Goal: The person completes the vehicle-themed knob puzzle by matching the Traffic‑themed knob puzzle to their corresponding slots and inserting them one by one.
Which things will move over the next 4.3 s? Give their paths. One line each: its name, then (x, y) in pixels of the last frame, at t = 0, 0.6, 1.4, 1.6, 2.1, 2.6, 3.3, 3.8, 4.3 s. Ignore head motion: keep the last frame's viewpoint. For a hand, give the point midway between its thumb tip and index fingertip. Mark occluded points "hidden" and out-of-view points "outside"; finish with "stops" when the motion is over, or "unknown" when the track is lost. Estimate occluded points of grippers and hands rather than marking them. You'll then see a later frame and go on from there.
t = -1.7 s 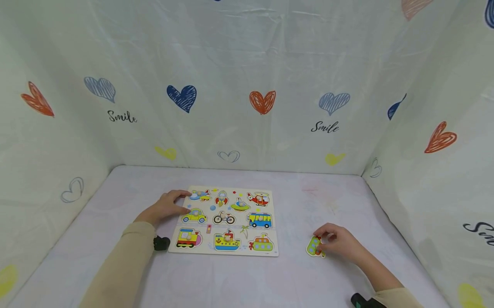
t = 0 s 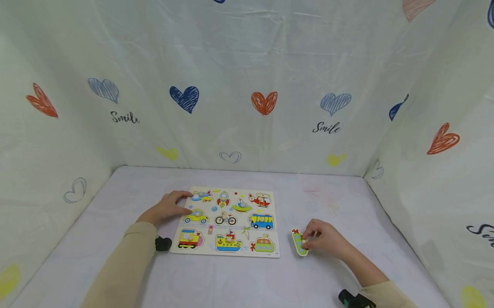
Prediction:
green submarine puzzle piece: (300, 243) (280, 244) (267, 246) stops
right hand: (300, 245) (278, 244) (263, 246) (262, 246) (260, 248) (259, 246) (259, 246) (259, 246) (262, 245)

